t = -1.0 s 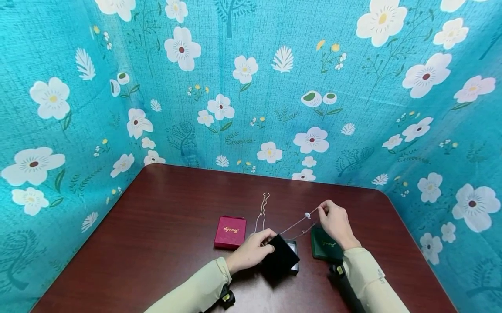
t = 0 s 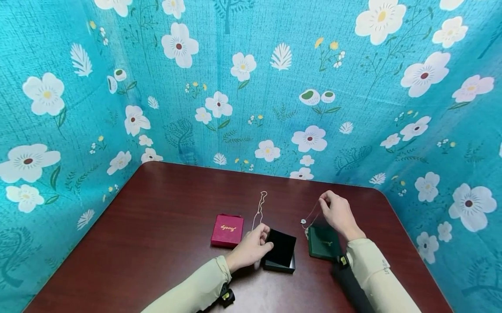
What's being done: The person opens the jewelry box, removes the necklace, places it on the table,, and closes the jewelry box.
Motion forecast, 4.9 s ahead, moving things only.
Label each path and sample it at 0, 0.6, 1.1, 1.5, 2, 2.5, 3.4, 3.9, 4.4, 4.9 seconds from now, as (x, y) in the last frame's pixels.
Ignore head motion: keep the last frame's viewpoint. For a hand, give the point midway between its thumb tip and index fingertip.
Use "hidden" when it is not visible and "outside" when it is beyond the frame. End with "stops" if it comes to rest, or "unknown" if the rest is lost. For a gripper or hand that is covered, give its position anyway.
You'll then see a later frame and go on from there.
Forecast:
silver pendant necklace: (310, 217) (314, 208) (316, 207) (320, 198) (311, 202) (307, 211) (305, 218) (304, 218) (306, 214) (306, 214)
right hand: (325, 200) (330, 187) (337, 184) (342, 164) (317, 189) (301, 226) (302, 248) (302, 242) (294, 233) (292, 237)

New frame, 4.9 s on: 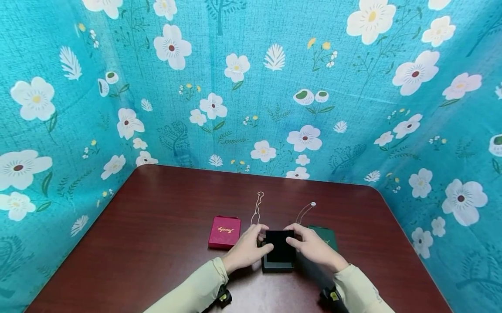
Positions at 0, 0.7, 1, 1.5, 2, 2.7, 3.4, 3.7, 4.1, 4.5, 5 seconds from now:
left hand: (275, 238) (272, 251) stops
right hand: (289, 236) (293, 232) (292, 234) (288, 239) (285, 240) (285, 241) (287, 245) (286, 245) (285, 245) (283, 249) (280, 254)

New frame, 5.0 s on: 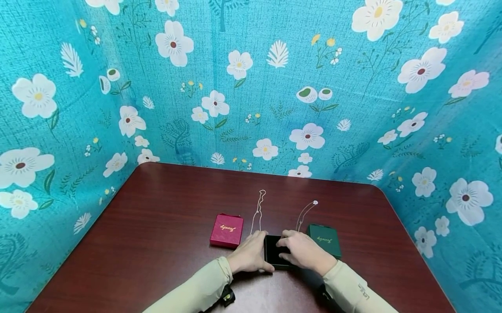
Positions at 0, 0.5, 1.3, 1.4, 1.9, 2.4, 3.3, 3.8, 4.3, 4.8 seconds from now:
green jewelry box lid: (325, 240) (325, 240) (322, 241) (322, 241) (319, 238) (302, 246) (283, 250) stops
green jewelry box base: (280, 255) (281, 255) (280, 255) (280, 255) (281, 255) (281, 254) (276, 262) (278, 265) stops
right hand: (282, 253) (296, 241) (323, 242) (324, 242) (325, 238) (306, 246) (289, 251) stops

